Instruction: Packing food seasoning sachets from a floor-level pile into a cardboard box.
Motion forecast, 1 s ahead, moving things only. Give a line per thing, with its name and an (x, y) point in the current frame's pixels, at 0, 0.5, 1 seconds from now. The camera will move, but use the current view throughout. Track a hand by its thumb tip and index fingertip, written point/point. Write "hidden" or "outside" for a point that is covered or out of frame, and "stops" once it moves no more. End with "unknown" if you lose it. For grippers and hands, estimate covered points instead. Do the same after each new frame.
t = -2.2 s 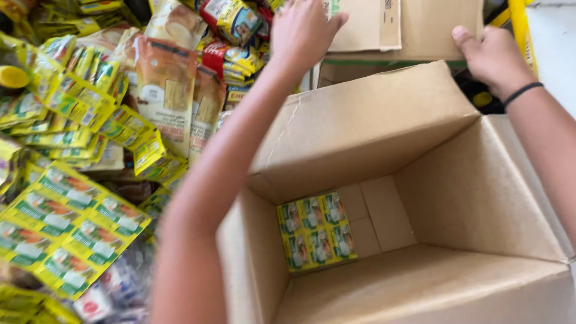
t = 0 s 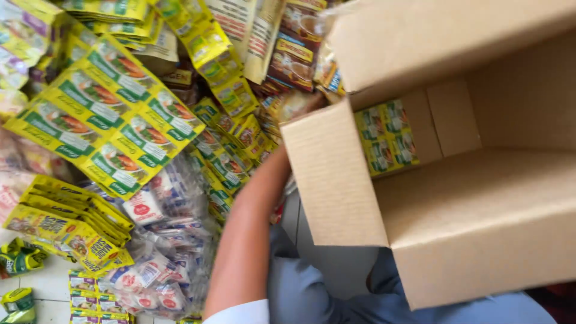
large open cardboard box: (441, 153) (411, 151) (410, 143)
left hand: (323, 89)/(337, 88) (305, 111)/(317, 106) (414, 247)/(409, 178)

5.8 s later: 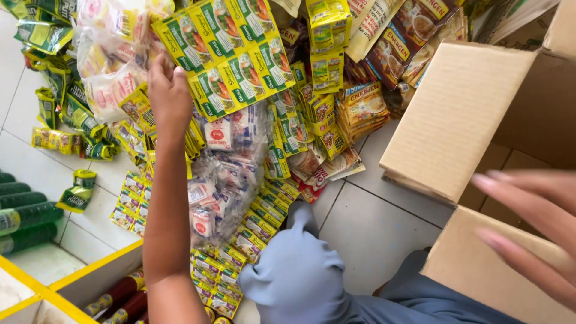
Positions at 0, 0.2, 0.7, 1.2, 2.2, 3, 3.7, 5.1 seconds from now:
stack of yellow-green Knorr sachet sheets: (225, 52) (224, 55) (196, 67) (189, 82) outside outside outside (539, 168)
left hand: (180, 69)/(167, 56) (191, 71)/(177, 59) (195, 83)/(187, 73) (194, 72)/(214, 57) outside outside (531, 154)/(534, 143) (461, 158)/(459, 155)
right hand: (452, 212)/(445, 157) (330, 87)/(331, 63) (266, 60)/(278, 41) (290, 29)/(297, 20) outside outside outside outside

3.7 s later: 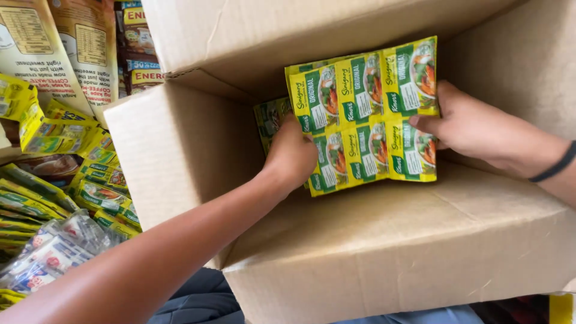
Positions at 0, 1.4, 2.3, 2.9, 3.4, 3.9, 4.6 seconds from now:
stack of yellow-green Knorr sachet sheets: (367, 117) (353, 125) (362, 121) (367, 130) stops
left hand: (306, 141)/(308, 126) (322, 137)/(321, 134) (325, 113)/(321, 115) (314, 158)/(308, 112) (332, 148)/(319, 113) (330, 154)/(317, 116) (333, 156)/(324, 115)
right hand: (407, 121)/(406, 103) (477, 98)/(510, 43) (493, 101)/(508, 57) (506, 124)/(514, 144) (497, 102)/(512, 68) (483, 104)/(501, 77) (481, 103)/(500, 75)

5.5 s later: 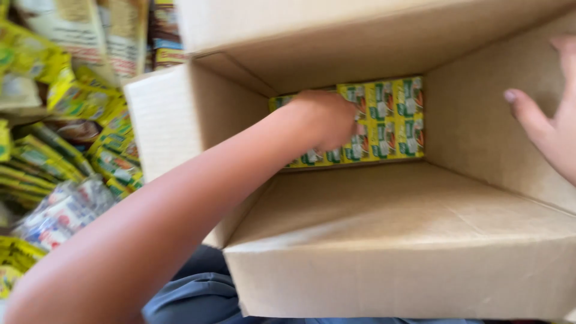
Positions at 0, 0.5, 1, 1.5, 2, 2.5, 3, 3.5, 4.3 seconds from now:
stack of yellow-green Knorr sachet sheets: (40, 167) (40, 167) (40, 167) (40, 167) (40, 167) (40, 167) (40, 167) (83, 171) (80, 174)
left hand: (352, 133)/(340, 122) outside outside (106, 315)/(116, 305) (170, 301)/(173, 286) outside/(3, 270) (12, 267)/(17, 266) (17, 270)/(21, 270) (13, 272)/(16, 268)

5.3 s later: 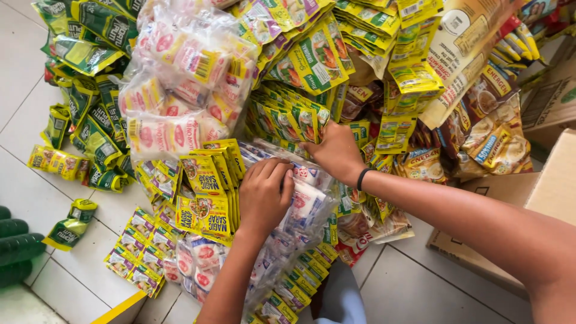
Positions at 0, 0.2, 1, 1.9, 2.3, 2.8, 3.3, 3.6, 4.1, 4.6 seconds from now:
stack of yellow-green Knorr sachet sheets: (290, 117) (295, 117) (349, 129) (343, 123) (342, 125) (339, 133) (342, 138) (340, 138) (402, 98) (569, 126)
left hand: (290, 172)/(289, 168) (291, 173)/(291, 168) (296, 141)/(271, 121) (300, 131)/(278, 109) (296, 128)/(280, 115) (303, 139)/(295, 119) (302, 137)/(285, 116) (301, 135)/(292, 121) (347, 123)/(337, 94) (529, 112)/(522, 100)
right hand: (302, 145)/(323, 142) (311, 146)/(332, 141) (384, 138)/(388, 118) (401, 144)/(417, 119) (382, 146)/(388, 125) (373, 150)/(372, 129) (367, 148)/(363, 133) (365, 146)/(361, 129) (463, 102)/(452, 73) outside

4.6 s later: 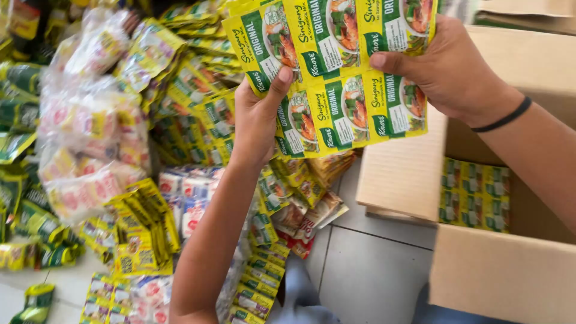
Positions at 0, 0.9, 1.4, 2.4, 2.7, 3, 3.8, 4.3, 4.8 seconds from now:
stack of yellow-green Knorr sachet sheets: (335, 72) (538, 160) (524, 181) (416, 170) (410, 168) (419, 169) (422, 169) (421, 174) (423, 175)
left hand: (286, 74)/(293, 66) (505, 140)/(489, 125) (494, 138)/(459, 110) (456, 105)/(450, 72) (453, 103)/(445, 73) (454, 104)/(445, 72) (447, 104)/(444, 74) (447, 108)/(445, 75) (442, 108)/(444, 78)
right hand: (375, 64)/(366, 39) (570, 188)/(549, 178) outside/(564, 176) (443, 174)/(439, 175) (444, 178)/(443, 179) (446, 176)/(441, 172) (456, 178)/(456, 168) (452, 179)/(452, 174) (448, 181)/(452, 173)

